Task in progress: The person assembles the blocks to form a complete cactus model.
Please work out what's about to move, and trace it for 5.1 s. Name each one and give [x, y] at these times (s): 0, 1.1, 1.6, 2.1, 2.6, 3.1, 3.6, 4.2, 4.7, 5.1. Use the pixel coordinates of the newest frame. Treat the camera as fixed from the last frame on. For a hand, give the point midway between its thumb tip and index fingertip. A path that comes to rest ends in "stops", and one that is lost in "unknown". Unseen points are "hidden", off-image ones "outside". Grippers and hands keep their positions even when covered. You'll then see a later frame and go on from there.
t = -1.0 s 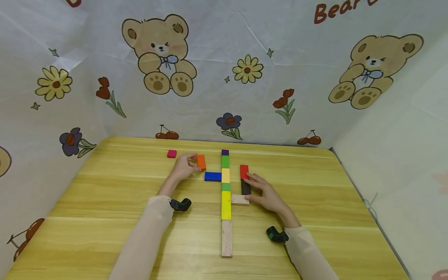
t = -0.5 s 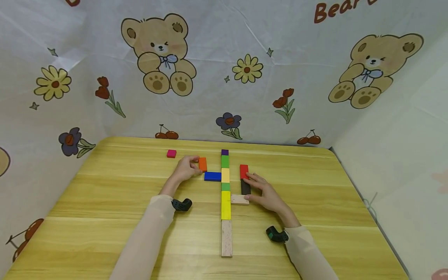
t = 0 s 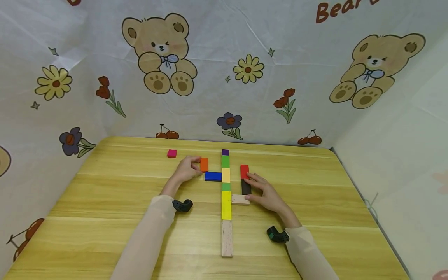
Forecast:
small pink square block: [172, 153] [172, 153] [172, 153] [172, 153] [173, 154] [174, 154] [174, 154] [192, 146] [205, 150] [206, 154]
left hand: [204, 165] [205, 166] [204, 166] [173, 148] [173, 153] [173, 153] [173, 154] [192, 146] [206, 151] [207, 153]

